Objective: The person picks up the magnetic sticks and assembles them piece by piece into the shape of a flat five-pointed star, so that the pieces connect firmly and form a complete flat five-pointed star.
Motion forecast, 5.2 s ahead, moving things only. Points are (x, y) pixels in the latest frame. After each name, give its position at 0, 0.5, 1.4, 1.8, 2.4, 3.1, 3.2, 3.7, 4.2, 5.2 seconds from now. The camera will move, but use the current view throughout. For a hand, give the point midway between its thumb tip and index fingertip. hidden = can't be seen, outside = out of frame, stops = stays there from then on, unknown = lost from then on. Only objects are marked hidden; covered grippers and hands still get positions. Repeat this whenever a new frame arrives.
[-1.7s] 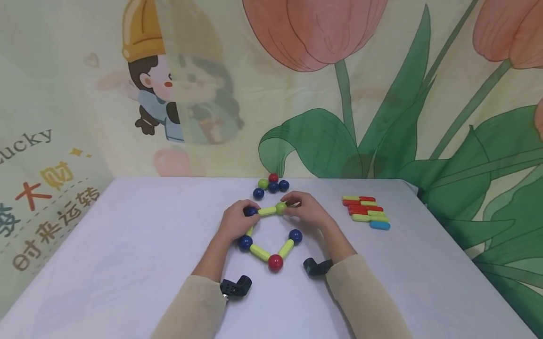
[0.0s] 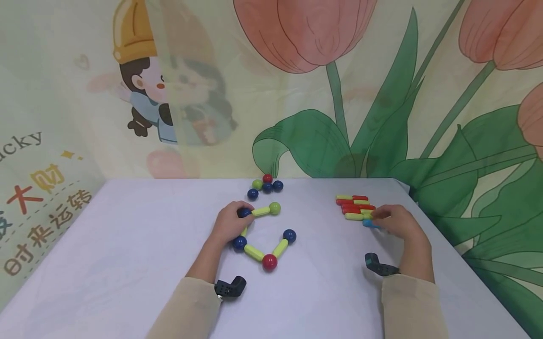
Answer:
magnetic stick and ball assembly: (264, 234) (263, 233) (264, 233) (264, 233) (264, 233) (273, 231) stops
green magnetic ball: (275, 208) (275, 208) (275, 208) (275, 208) (275, 208) (265, 205) (265, 205) (266, 206) stops
light blue magnetic stick: (372, 223) (361, 221) (298, 210) (284, 216) (284, 218) (279, 209) (279, 209) (279, 210) (278, 209) (280, 215)
left hand: (252, 213) (252, 213) (252, 213) (252, 213) (251, 213) (255, 212) (257, 208) (259, 209) (259, 208) (267, 209)
right hand: (372, 221) (361, 226) (295, 212) (283, 217) (287, 232) (292, 223) stops

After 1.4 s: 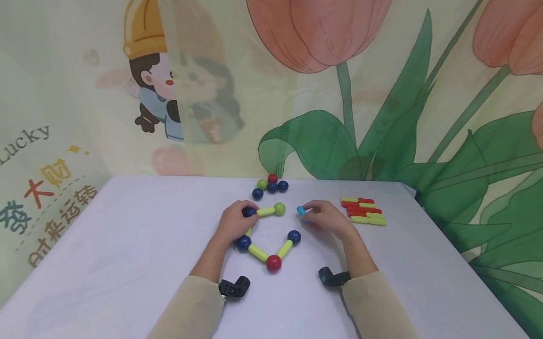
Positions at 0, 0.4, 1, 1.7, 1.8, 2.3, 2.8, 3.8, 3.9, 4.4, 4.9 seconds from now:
magnetic stick and ball assembly: (268, 234) (268, 234) (268, 234) (277, 232) (277, 232) (277, 233) (278, 233) (279, 235) (279, 235) (280, 230) (281, 229)
green magnetic ball: (280, 209) (280, 209) (280, 209) (270, 205) (270, 205) (271, 207) (269, 207) (271, 210) (271, 210) (279, 207) (279, 206)
light blue magnetic stick: (304, 212) (289, 217) (290, 219) (284, 210) (285, 210) (284, 210) (283, 210) (285, 216) (285, 216) (292, 214) (292, 214)
left hand: (257, 213) (257, 213) (256, 213) (260, 212) (262, 209) (264, 209) (264, 208) (272, 210) (272, 208) (257, 217) (259, 220)
right hand: (300, 214) (287, 218) (292, 234) (297, 224) (297, 223) (296, 223) (297, 221) (296, 221) (297, 221) (303, 223) (302, 221)

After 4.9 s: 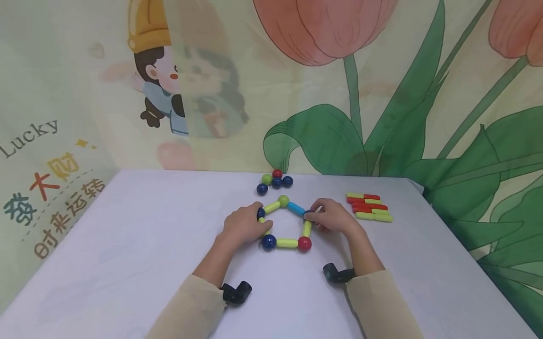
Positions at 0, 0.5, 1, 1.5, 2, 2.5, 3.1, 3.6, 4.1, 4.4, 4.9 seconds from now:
green magnetic ball: (283, 202) (283, 199) (274, 199) (267, 206) stops
light blue magnetic stick: (296, 209) (296, 207) (287, 204) (282, 208) stops
yellow-green magnetic stick: (365, 216) (365, 216) (365, 216) (365, 216) (365, 216) (364, 216) (363, 207) (331, 205) (311, 209) stops
right hand: (307, 217) (306, 214) (305, 212) (302, 211) (336, 202) (364, 217) (361, 207) (326, 207) (305, 211) stops

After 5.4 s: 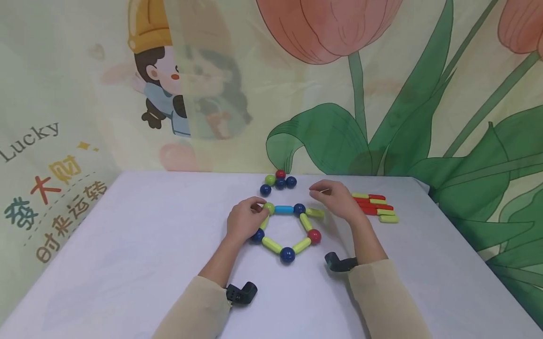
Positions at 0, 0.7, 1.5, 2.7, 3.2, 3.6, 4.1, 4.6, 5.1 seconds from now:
yellow-green magnetic stick: (389, 218) (389, 218) (389, 218) (389, 218) (388, 218) (387, 222) (371, 213) (344, 221) (328, 227)
right hand: (309, 193) (294, 174) (293, 183) (334, 191) (386, 216) (388, 226) (368, 217) (339, 224) (324, 232)

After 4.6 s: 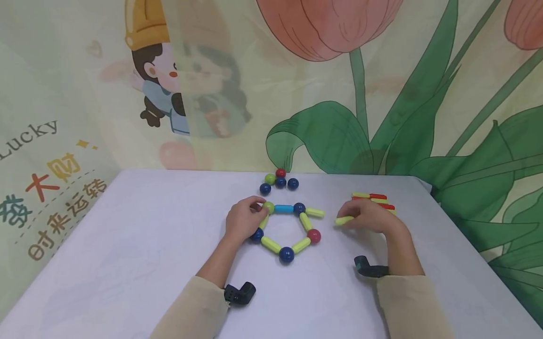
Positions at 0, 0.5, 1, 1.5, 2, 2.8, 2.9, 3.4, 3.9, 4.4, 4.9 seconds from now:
yellow-green magnetic stick: (344, 220) (328, 227) stops
dark blue magnetic ball: (293, 184) (293, 184) (293, 184) (293, 184) (291, 185) (300, 174) (302, 171) (328, 184) (336, 214) (340, 219) (335, 218)
right hand: (339, 224) (324, 232) (324, 230) (311, 187) (294, 177) (300, 173) (303, 170) (328, 183) (334, 212) (338, 220) (334, 219)

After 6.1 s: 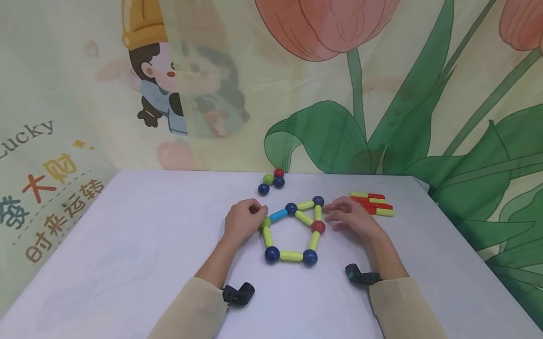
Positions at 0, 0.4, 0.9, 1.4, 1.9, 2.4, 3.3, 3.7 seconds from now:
green magnetic ball: (265, 222) (260, 245) (259, 246) (259, 251) stops
light blue magnetic stick: (278, 216) (270, 230) (266, 233) stops
yellow-green magnetic stick: (305, 205) (288, 208) (282, 207) (278, 208) stops
yellow-green magnetic stick: (318, 214) (303, 212) (297, 208) (292, 209) stops
dark blue magnetic ball: (318, 202) (297, 200) (289, 196) (284, 198) stops
red magnetic stick: (368, 210) (368, 210) (368, 210) (368, 210) (366, 211) (364, 208) (320, 220) (317, 221)
left hand: (263, 211) (270, 216) (275, 215) (272, 216) stops
right hand: (324, 212) (307, 217) (301, 220) (326, 205) (364, 211) (360, 211) (315, 224) (313, 225)

